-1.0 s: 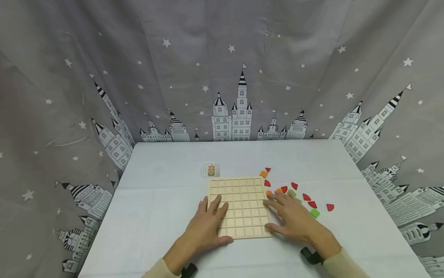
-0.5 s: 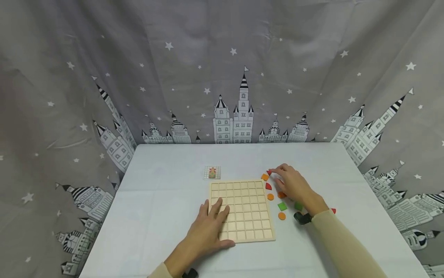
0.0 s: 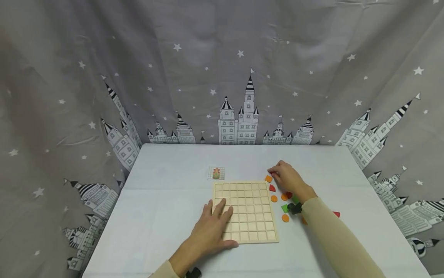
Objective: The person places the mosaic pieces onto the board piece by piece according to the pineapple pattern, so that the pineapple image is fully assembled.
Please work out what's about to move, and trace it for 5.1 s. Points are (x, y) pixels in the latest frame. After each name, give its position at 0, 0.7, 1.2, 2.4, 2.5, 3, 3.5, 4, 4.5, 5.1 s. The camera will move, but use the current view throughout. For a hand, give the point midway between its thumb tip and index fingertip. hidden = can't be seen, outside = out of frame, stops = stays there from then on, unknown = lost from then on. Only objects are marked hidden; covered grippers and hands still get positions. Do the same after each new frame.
red triangle tile: (273, 173) (273, 172) (269, 172) (241, 194) stops
right hand: (261, 173) (263, 173) (259, 173) (231, 190) (231, 191) (232, 193) (236, 195) (255, 175) (258, 178) (259, 179)

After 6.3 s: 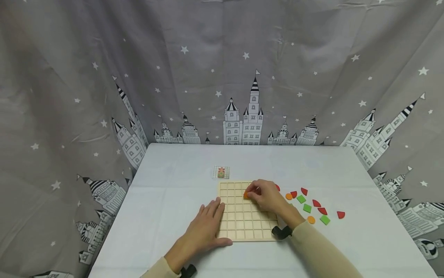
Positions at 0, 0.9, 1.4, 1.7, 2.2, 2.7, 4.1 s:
right hand: (239, 194) (238, 197) (238, 201) (240, 201) (254, 191) (265, 185) (263, 185)

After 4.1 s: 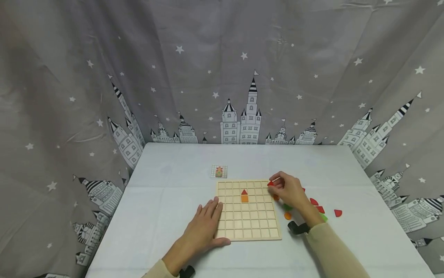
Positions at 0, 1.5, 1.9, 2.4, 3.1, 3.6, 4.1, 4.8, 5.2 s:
red quarter-circle tile: (271, 184) (251, 197) stops
red quarter-circle tile: (304, 189) (304, 189) (304, 189) (304, 189) (303, 189) (302, 189) (301, 188) (292, 185) (278, 186)
right hand: (261, 184) (241, 197) (241, 197) (244, 195) (279, 184) (293, 189) (293, 190) (282, 187) (269, 187)

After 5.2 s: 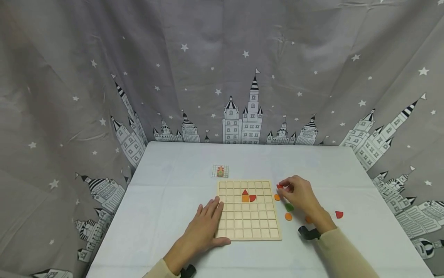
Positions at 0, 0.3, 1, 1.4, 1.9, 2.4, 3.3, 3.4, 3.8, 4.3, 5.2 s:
red quarter-circle tile: (280, 186) (269, 188) (244, 195) (238, 198) stops
right hand: (271, 187) (259, 189) (234, 195) (229, 198) (228, 200) (228, 198) (235, 197) (238, 197) (250, 195) (263, 195) (268, 198)

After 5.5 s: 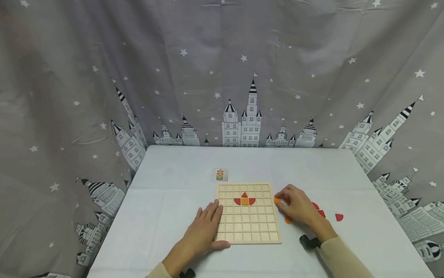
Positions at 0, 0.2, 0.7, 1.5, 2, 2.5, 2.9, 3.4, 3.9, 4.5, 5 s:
orange round tile: (277, 200) (277, 200) (269, 203) (251, 209) (248, 209) stops
right hand: (267, 201) (267, 200) (259, 203) (242, 211) (239, 211) (236, 211) (236, 211) (240, 211) (253, 207) (272, 205) (282, 198)

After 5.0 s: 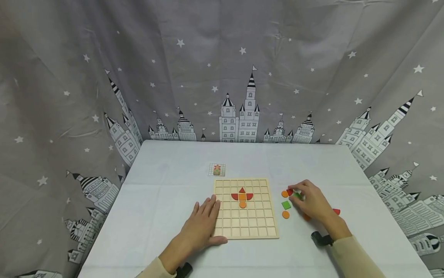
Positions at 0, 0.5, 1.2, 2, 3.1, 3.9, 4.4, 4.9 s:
red quarter-circle tile: (290, 192) (289, 192) (288, 192) (266, 200) (250, 205) stops
right hand: (280, 194) (278, 195) (277, 193) (255, 201) (240, 202) (241, 206) stops

